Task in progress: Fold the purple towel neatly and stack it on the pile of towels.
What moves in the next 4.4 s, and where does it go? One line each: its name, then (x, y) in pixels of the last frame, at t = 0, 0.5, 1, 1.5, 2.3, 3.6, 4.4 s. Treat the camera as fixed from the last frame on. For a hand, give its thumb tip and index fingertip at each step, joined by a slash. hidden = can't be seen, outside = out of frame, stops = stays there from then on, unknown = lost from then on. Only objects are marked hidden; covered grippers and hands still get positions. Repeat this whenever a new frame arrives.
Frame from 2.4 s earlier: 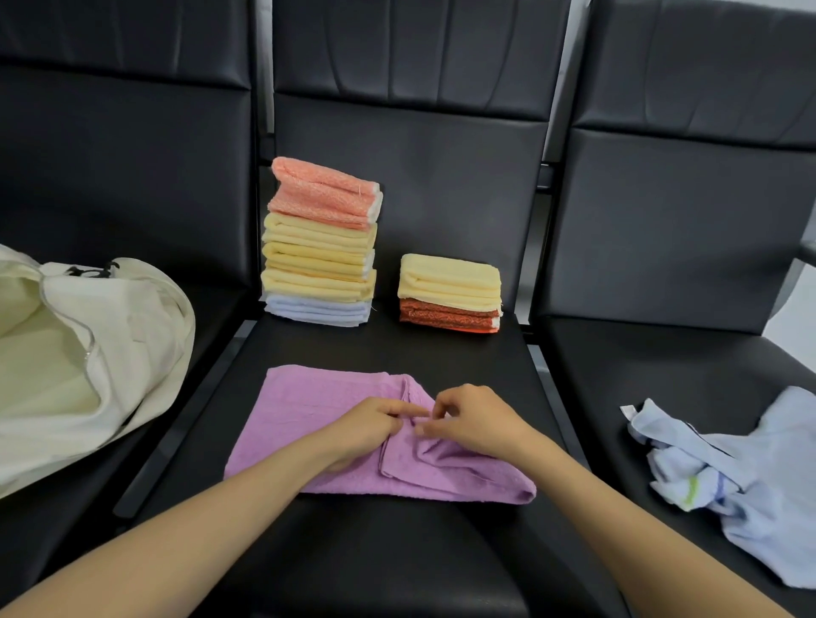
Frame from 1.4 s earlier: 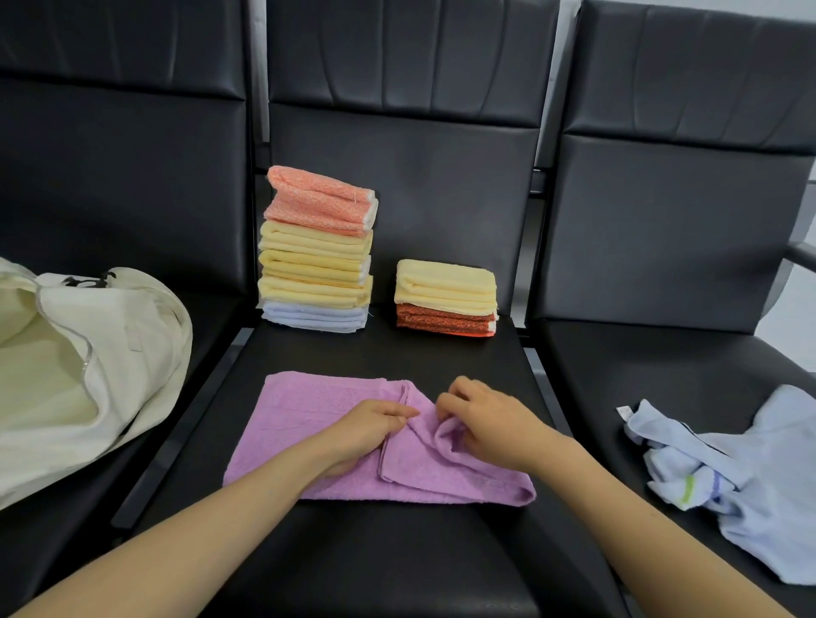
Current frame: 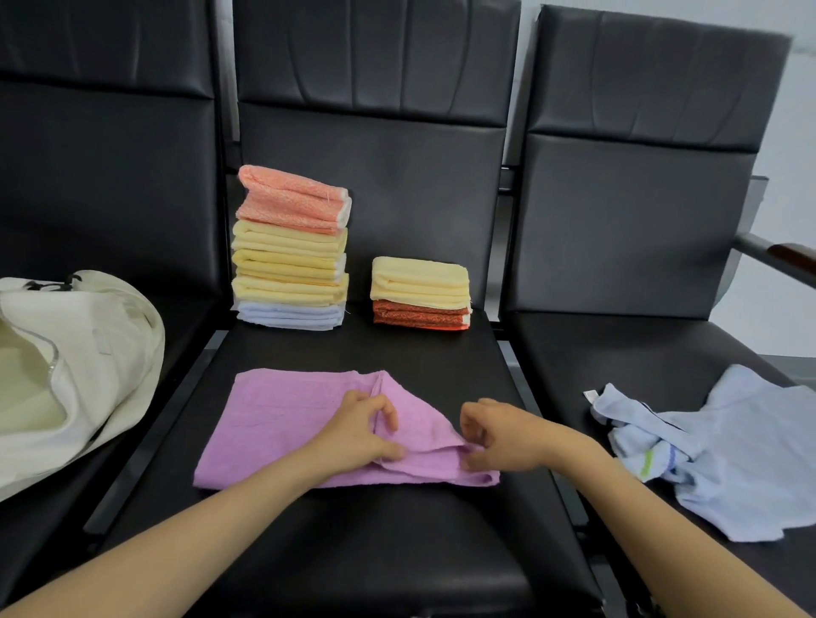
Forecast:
purple towel: (342, 433) (344, 436) (348, 440) (367, 436) (356, 428) (370, 440) (363, 431)
left hand: (407, 450)/(399, 429) (381, 436)/(390, 422) (378, 425)/(406, 418) (278, 405)/(275, 374) (267, 398)/(279, 364) (386, 431)/(381, 376) (402, 473)/(401, 409)
right hand: (462, 462)/(469, 442) (491, 465)/(487, 458) (412, 467)/(418, 421) (450, 396)/(445, 377) (392, 438)/(388, 400) (451, 464)/(448, 466) (459, 430)/(453, 451)

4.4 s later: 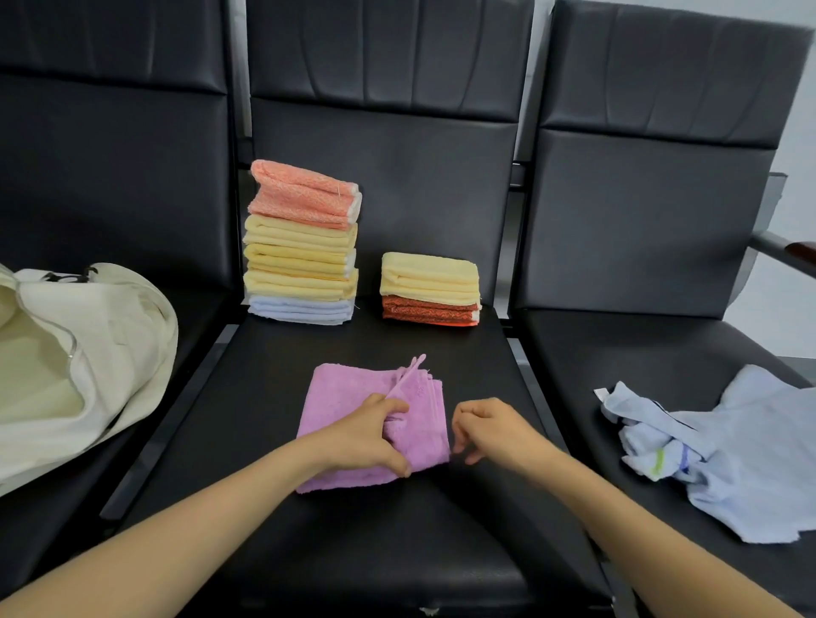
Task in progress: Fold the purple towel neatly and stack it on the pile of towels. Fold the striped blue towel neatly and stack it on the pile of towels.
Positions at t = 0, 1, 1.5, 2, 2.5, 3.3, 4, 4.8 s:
purple towel: (372, 424) (378, 429) (379, 426) (395, 388) (393, 363) (404, 367) (433, 231) (436, 254)
left hand: (411, 466)/(410, 403) (353, 420)/(343, 381) (347, 407)/(339, 396) (353, 380)/(357, 341) (343, 368)/(347, 323) (369, 369)/(350, 346) (396, 241)/(409, 232) (475, 297)/(474, 280)
right hand: (468, 425)/(462, 445) (406, 406)/(419, 376) (401, 413)/(434, 411) (430, 364)/(424, 331) (438, 375)/(438, 345) (443, 354)/(449, 347) (471, 240)/(460, 228) (537, 294)/(548, 285)

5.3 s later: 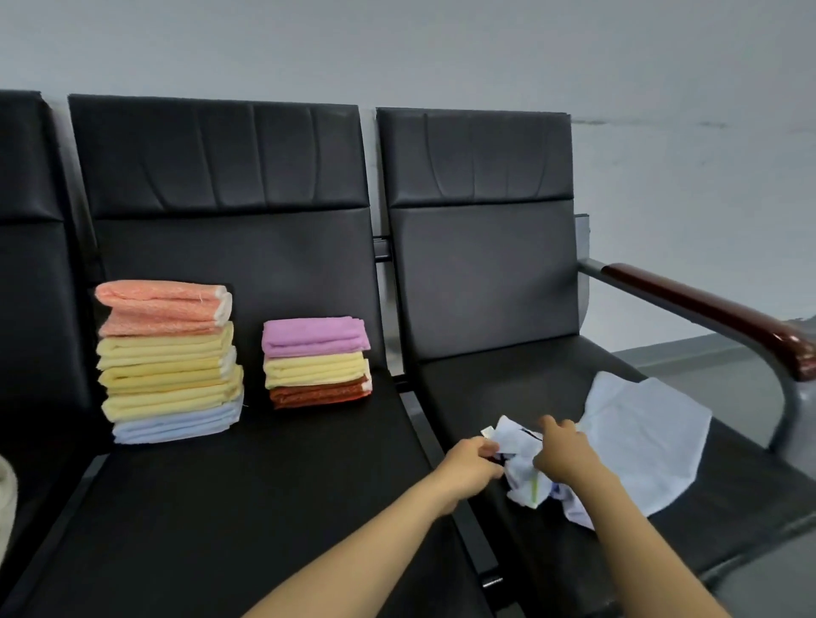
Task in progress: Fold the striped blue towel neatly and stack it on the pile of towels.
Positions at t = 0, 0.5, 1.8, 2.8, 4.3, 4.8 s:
light blue striped towel: (612, 446) (614, 451) (382, 414) (307, 468) (301, 509) (296, 491)
left hand: (498, 471)/(498, 448) (546, 458)/(512, 421) (377, 401)/(356, 374) (304, 511)/(296, 489) (248, 583)/(240, 576) (176, 477)/(174, 496)
right hand: (543, 452)/(543, 427) (530, 397)/(523, 412) (403, 376)/(405, 389) (296, 429)/(297, 437) (303, 529)/(308, 519) (312, 490)/(324, 489)

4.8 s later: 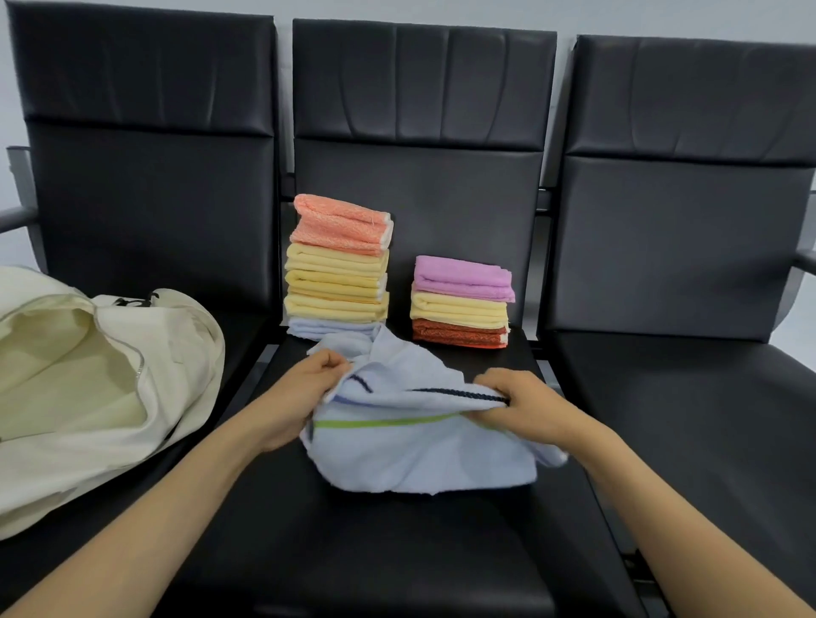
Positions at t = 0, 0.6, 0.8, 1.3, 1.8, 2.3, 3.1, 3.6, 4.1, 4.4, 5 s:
light blue striped towel: (414, 418) (401, 428) (403, 423) (423, 415) (426, 441) (436, 416) (427, 424) (425, 421) (434, 440) (461, 398) (447, 302)
left hand: (355, 365)/(352, 380) (385, 485)/(369, 455) (388, 495)/(368, 456) (392, 407)/(385, 391) (390, 483)/(386, 461) (404, 406)/(410, 385) (411, 409)/(406, 409) (409, 408)/(417, 394) (381, 432)/(375, 413) (385, 362)/(396, 329) (341, 276)/(364, 243)
right hand: (466, 412)/(482, 414) (441, 483)/(460, 471) (441, 449)/(455, 444) (479, 414)/(474, 395) (471, 481)/(480, 460) (472, 406)/(481, 405) (466, 382)/(462, 365) (472, 419)/(467, 412) (522, 416)/(523, 408) (545, 353)/(532, 325) (565, 274)/(546, 262)

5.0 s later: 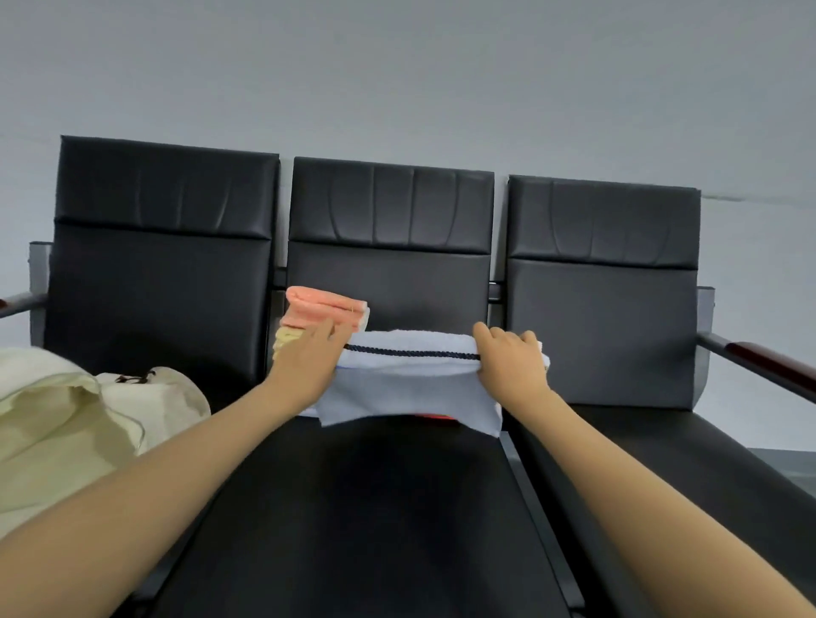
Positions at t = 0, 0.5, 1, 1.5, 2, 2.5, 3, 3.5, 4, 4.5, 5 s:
light blue striped towel: (411, 377) (401, 518) (402, 520) (403, 534) (402, 529) (402, 542) (404, 533) (402, 541) stops
left hand: (326, 357)/(345, 331) (334, 569)/(337, 543) (348, 456)/(340, 463) (385, 520)/(358, 526) (369, 462)/(360, 476) (334, 509)/(324, 489) (330, 446)/(322, 442) (318, 456)/(308, 456) (320, 461)/(311, 458) (314, 456)/(305, 458) (304, 459)/(292, 454)
right hand: (500, 355)/(484, 346) (469, 564)/(474, 541) (450, 468)/(460, 464) (453, 522)/(447, 504) (452, 485)/(449, 465) (449, 505)/(454, 491) (473, 461)/(481, 456) (478, 464)/(478, 452) (468, 466)/(471, 463) (458, 459)/(468, 458) (457, 470)/(464, 454)

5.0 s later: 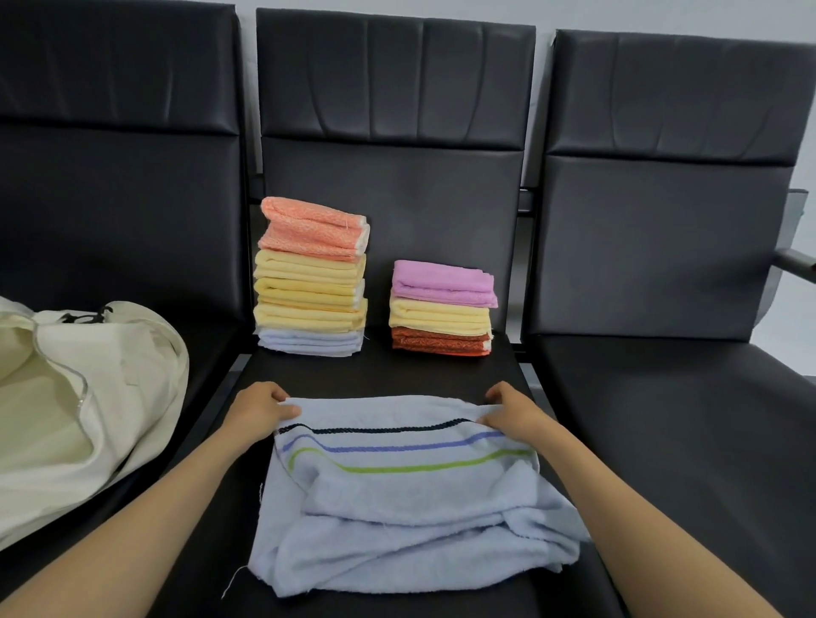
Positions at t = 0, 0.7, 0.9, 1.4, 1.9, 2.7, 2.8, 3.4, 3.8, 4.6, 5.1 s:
light blue striped towel: (408, 494) (424, 471) (427, 444) (446, 362) (412, 411) (404, 506) (403, 504) (406, 452) (402, 458) (393, 453) (412, 469)
left hand: (298, 405)/(284, 398) (294, 353)/(297, 349) (268, 307)/(275, 305) (187, 111)/(199, 123) (235, 213)/(225, 222) (265, 438)/(240, 445) (274, 435)/(252, 447) (308, 367)/(303, 379) (317, 412)/(287, 382) (316, 433)/(343, 381) (411, 422)/(412, 360)
right hand: (477, 416)/(485, 396) (526, 401)/(533, 393) (572, 341)/(582, 349) (698, 184)/(681, 178) (598, 246)/(602, 254) (554, 460)/(540, 452) (539, 463)/(528, 455) (511, 401)/(517, 394) (510, 413)/(514, 388) (410, 501)/(398, 441) (448, 413)/(443, 420)

